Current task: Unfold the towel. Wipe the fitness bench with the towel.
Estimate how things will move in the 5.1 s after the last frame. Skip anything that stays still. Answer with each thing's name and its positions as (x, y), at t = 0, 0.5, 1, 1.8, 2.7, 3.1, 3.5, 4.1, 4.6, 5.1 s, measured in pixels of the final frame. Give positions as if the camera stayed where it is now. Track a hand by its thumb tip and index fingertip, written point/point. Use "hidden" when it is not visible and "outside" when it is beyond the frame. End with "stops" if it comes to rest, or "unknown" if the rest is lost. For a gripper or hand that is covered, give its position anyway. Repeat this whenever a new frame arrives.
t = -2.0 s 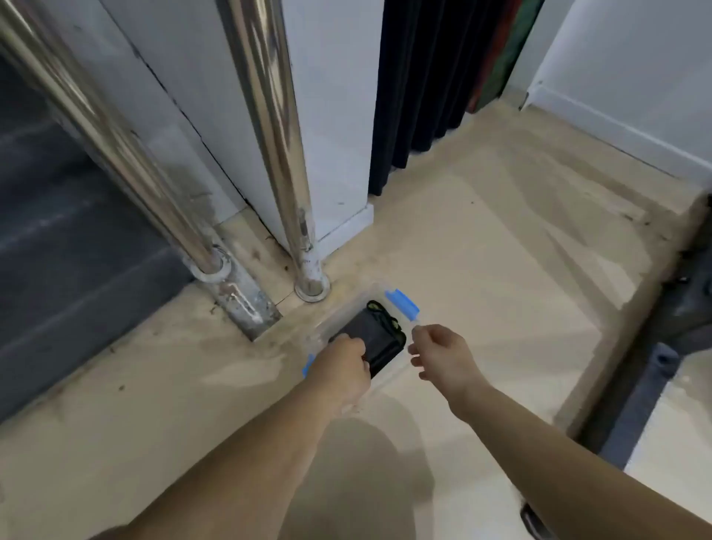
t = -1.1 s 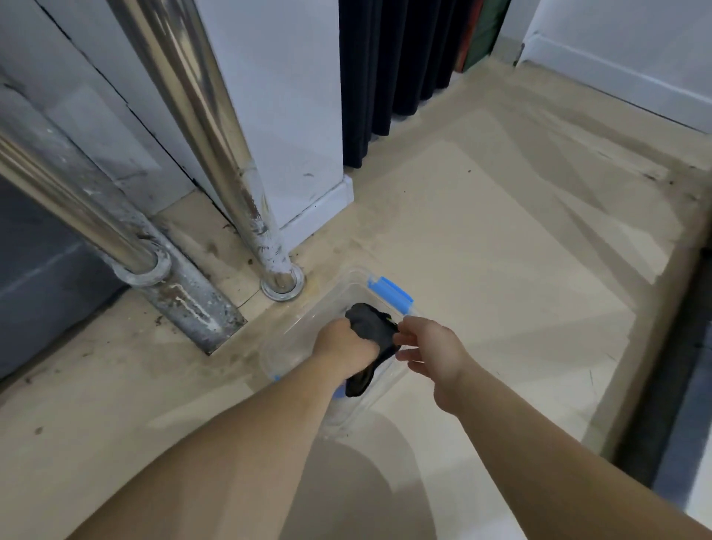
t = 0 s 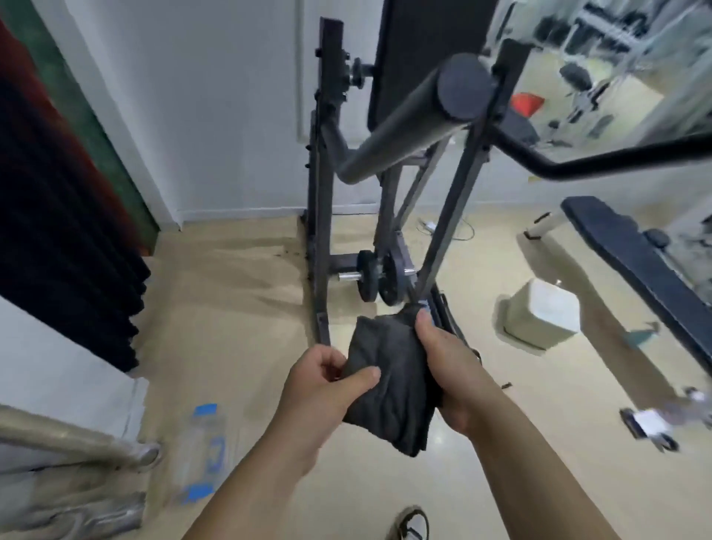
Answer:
gray and green towel: (392, 379) outside outside outside outside outside (687, 201) (637, 199) (610, 217) (599, 210)
left hand: (378, 375)/(350, 374) outside outside outside outside outside (673, 191)/(676, 191) (603, 205)/(606, 205) (576, 208)/(576, 208) (573, 206)/(579, 204)
right hand: (416, 305)/(386, 327) outside outside outside outside outside (701, 191)/(685, 202) (630, 202)/(632, 204) (603, 218)/(604, 215) (594, 214)/(591, 210)

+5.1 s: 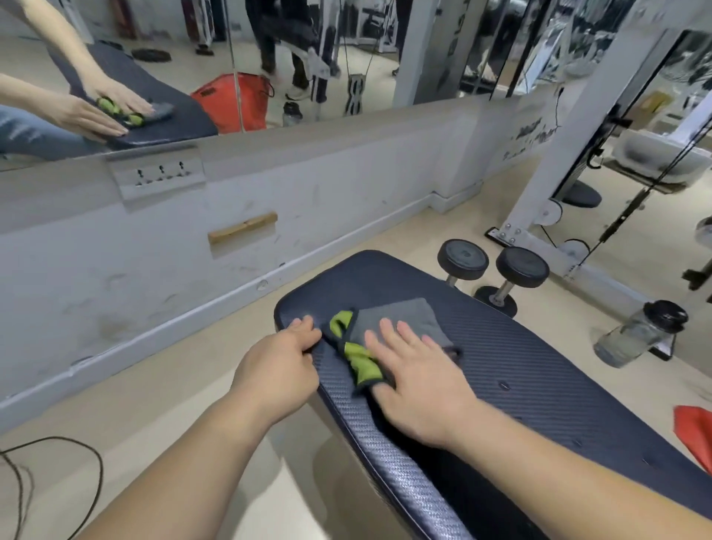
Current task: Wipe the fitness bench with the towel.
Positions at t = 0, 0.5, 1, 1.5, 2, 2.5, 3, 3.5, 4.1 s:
gray and green towel: (389, 337) (385, 292) (377, 283) (388, 366) (439, 425) (507, 478) (521, 425) (512, 432) (554, 392)
left hand: (299, 351)/(321, 321) (289, 352)/(296, 346) (304, 334)/(304, 347) (311, 361)/(322, 360) (346, 399)/(366, 401) (406, 435)/(430, 443) (397, 482)/(426, 468) (402, 466)/(432, 454) (450, 471)/(462, 477)
right hand: (375, 376)/(367, 331) (360, 311)/(363, 282) (361, 302)/(358, 274) (412, 396)/(376, 355) (470, 488)/(415, 419) outside/(477, 471) (508, 466)/(488, 406) (490, 464)/(479, 406) (531, 409)/(527, 369)

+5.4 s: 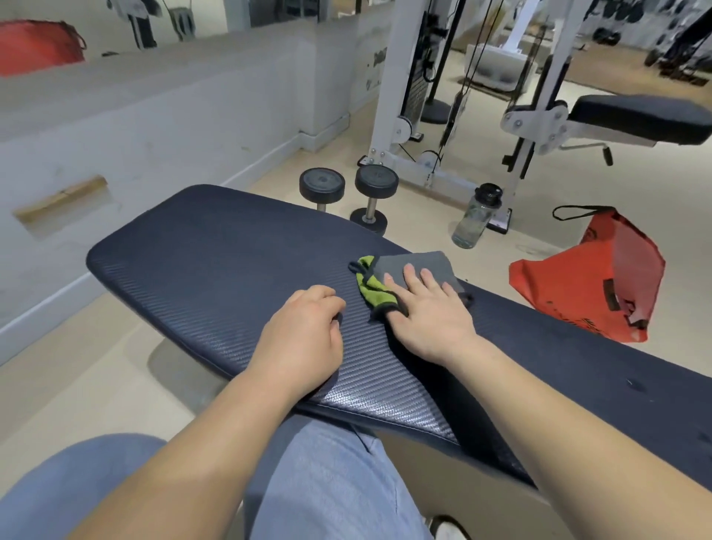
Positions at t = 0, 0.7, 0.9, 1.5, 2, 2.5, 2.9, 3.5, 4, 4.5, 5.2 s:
gray and green towel: (407, 283) (365, 252) (372, 328) (460, 335) (432, 304) (434, 289) (454, 357) (487, 320) (529, 330) (523, 363) (597, 394)
left hand: (330, 320)/(344, 308) (303, 310)/(317, 301) (308, 317)/(328, 301) (388, 359)/(407, 348) (353, 316)/(366, 311) (386, 288)/(405, 278) (418, 350)/(444, 347) (482, 357)/(479, 312) (520, 358)/(539, 324) (542, 400)/(553, 363) (579, 418)/(610, 393)
right hand: (388, 306)/(384, 275) (341, 273)/(340, 247) (368, 378)/(341, 335) (453, 376)/(429, 327) (419, 328)/(407, 293) (417, 318)/(400, 287) (458, 391)/(420, 349) (612, 345)/(588, 336) (652, 417)/(634, 419) (666, 422)/(650, 429) outside

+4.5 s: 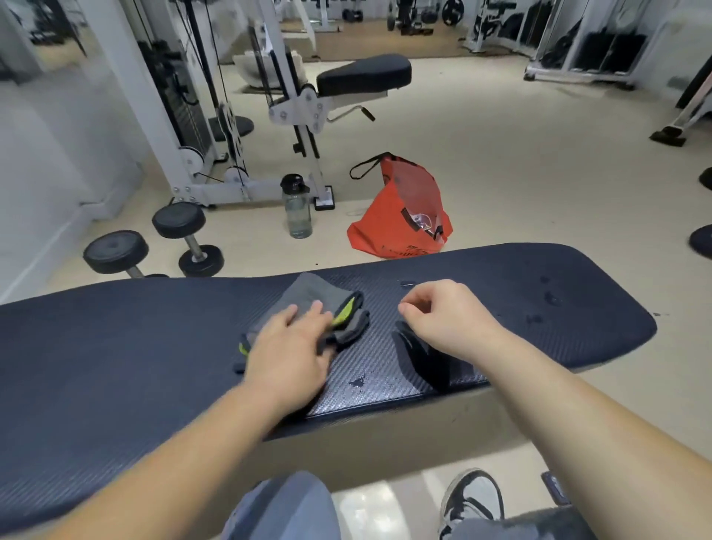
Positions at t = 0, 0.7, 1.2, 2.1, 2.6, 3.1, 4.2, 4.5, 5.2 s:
gray and green towel: (308, 321) (368, 311) (388, 310) (396, 282) (429, 281) (486, 297) (563, 274) (521, 282) (576, 272)
left hand: (332, 341)/(333, 306) (363, 337)/(378, 305) (416, 344)/(419, 306) (319, 299)/(323, 273) (340, 305)/(325, 274) (368, 314)/(359, 280) (442, 324)/(424, 293) (440, 320)/(422, 297) (441, 322)/(425, 290)
right hand: (402, 306)/(401, 316) (461, 305)/(456, 296) (456, 314)/(423, 280) (361, 286)/(385, 259) (396, 289)/(416, 260) (459, 310)/(471, 280) (525, 271)/(553, 258) (510, 291)/(513, 263) (551, 275)/(567, 257)

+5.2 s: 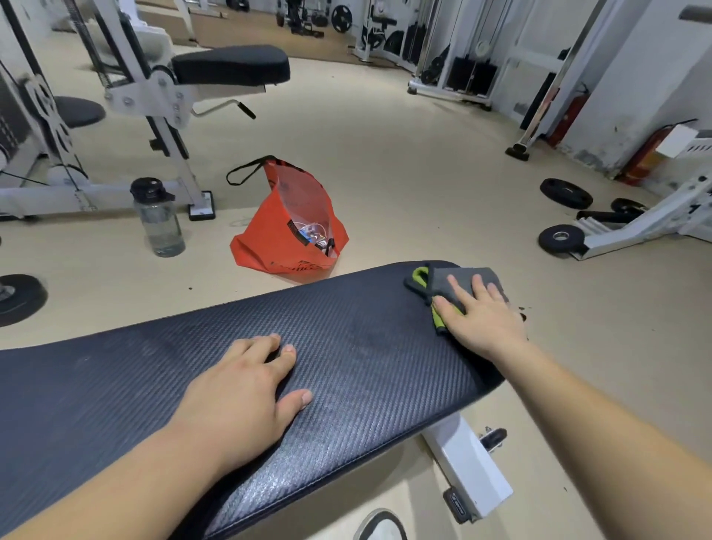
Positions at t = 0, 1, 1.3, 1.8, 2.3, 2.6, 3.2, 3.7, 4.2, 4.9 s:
gray and green towel: (458, 294) (303, 400) (240, 364) (243, 413) (320, 345) (385, 291) (484, 352) (163, 450) (142, 388) (88, 353)
left hand: (315, 383)/(299, 337) (263, 472)/(291, 408) (240, 425)/(247, 386) (222, 380)/(210, 332) (365, 388)/(358, 337) (406, 314)/(406, 289) (505, 381)/(510, 361) (187, 509)/(212, 456) (188, 411)/(199, 364) (112, 371)/(133, 332)
right hand: (436, 299)/(450, 277) (369, 348)/(358, 348) (351, 337)/(338, 351) (357, 309)/(363, 347) (482, 318)/(490, 317) (516, 308)/(513, 343) (542, 333)/(527, 337) (306, 370)/(333, 397) (289, 335)/(294, 370) (178, 340)/(171, 360)

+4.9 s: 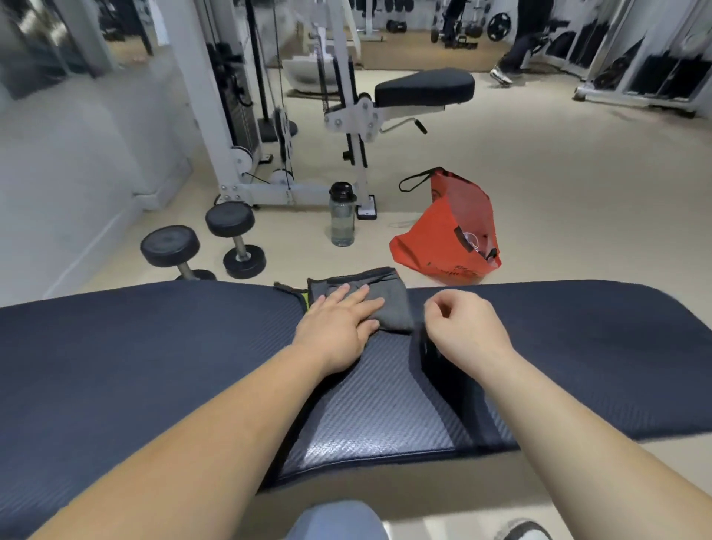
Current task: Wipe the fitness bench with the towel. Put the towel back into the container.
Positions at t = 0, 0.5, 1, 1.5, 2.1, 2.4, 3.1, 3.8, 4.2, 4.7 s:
gray and green towel: (358, 302) (230, 380) (229, 440) (4, 485) outside (134, 300) (6, 426) (268, 311) (317, 168) hidden
left hand: (375, 318)/(382, 295) (240, 403)/(256, 368) (242, 480)/(265, 441) (27, 515)/(53, 463) (37, 341)/(36, 316) (166, 308)/(170, 285) (42, 435)/(49, 420) (286, 322)/(290, 325) (298, 140)/(333, 148) unknown
right hand: (433, 304)/(423, 318) (292, 321)/(298, 336) (257, 356)/(269, 383) (96, 424)/(115, 429) (165, 328)/(174, 336) (209, 301)/(217, 321) (174, 374)/(190, 399) (326, 264)/(320, 255) (384, 130)/(385, 159) unknown

